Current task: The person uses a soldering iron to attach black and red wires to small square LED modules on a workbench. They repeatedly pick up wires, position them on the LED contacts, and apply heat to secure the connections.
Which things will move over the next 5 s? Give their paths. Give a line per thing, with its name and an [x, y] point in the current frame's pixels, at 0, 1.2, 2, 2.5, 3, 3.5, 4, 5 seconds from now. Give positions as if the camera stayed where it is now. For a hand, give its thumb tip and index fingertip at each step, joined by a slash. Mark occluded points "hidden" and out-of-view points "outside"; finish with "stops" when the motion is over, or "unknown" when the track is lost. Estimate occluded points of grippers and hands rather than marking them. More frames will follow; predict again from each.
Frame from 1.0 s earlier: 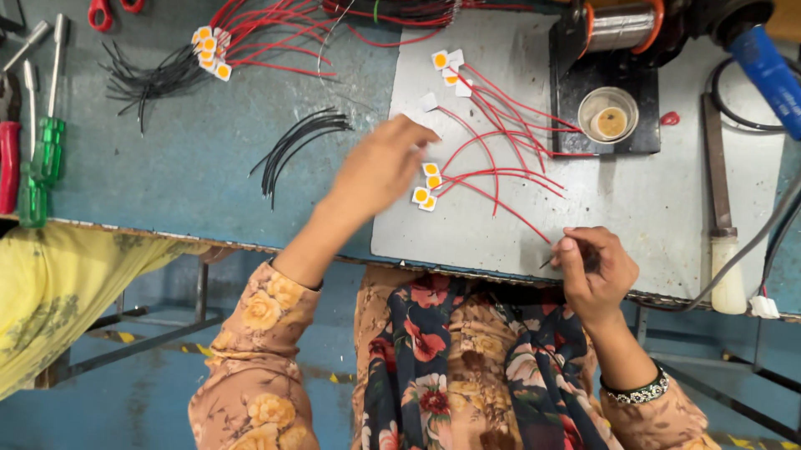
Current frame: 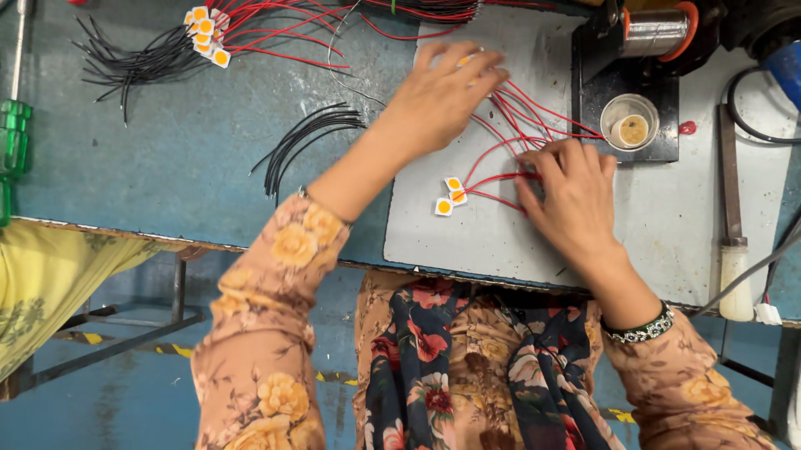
LED module with red wire: [454, 185] [454, 185] [454, 198] [472, 237] [464, 232] stops
LED module with red wire: [444, 207] [444, 207] [444, 207] [431, 205] [444, 237] [447, 229] stops
LED module with red wire: [459, 196] [459, 196] [459, 196] [459, 196] [459, 196] [437, 177] [437, 178] [436, 198]
LED module with red wire: hidden hidden [433, 212] [439, 209] [440, 206] [449, 174] [449, 149] [440, 154]
bunch of red-wired LED modules: [507, 98] [480, 75] [466, 83] stops
left hand: [467, 108]/[500, 76] [461, 90]/[451, 55] [443, 238]/[435, 195] [429, 211]/[427, 202] [443, 232]/[443, 218] [447, 180]/[446, 170] [416, 189]/[427, 173] [428, 181]/[431, 161]
right hand: [521, 184]/[526, 162] [525, 219]/[527, 191] [545, 226]/[547, 223] [562, 226]/[564, 222] [524, 212]/[521, 199] [535, 213]/[533, 200] [545, 206]/[548, 203] [526, 240]/[527, 233]

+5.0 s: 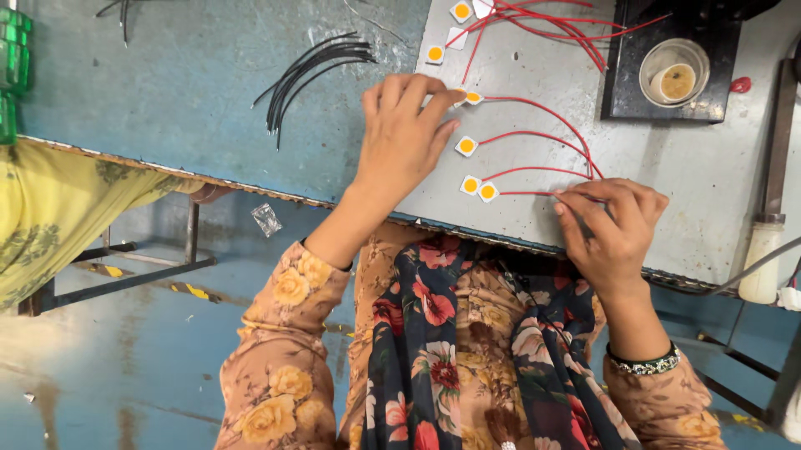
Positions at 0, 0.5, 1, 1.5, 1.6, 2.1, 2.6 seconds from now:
LED module with red wire: [473, 98] [457, 125] [458, 123] [458, 123] [458, 123] [463, 125] [477, 124]
left hand: [456, 129]/[464, 104] [440, 132]/[449, 112] [452, 103]/[445, 88] [469, 101]/[470, 87] [485, 99]/[482, 84] [436, 153]/[454, 133] [454, 145]/[469, 128]
right hand: [557, 204]/[560, 196] [561, 200]/[566, 193] [563, 197]/[570, 193] [564, 194]/[569, 189] [565, 192]/[569, 189] [568, 189]/[572, 184] [554, 193]/[558, 187]

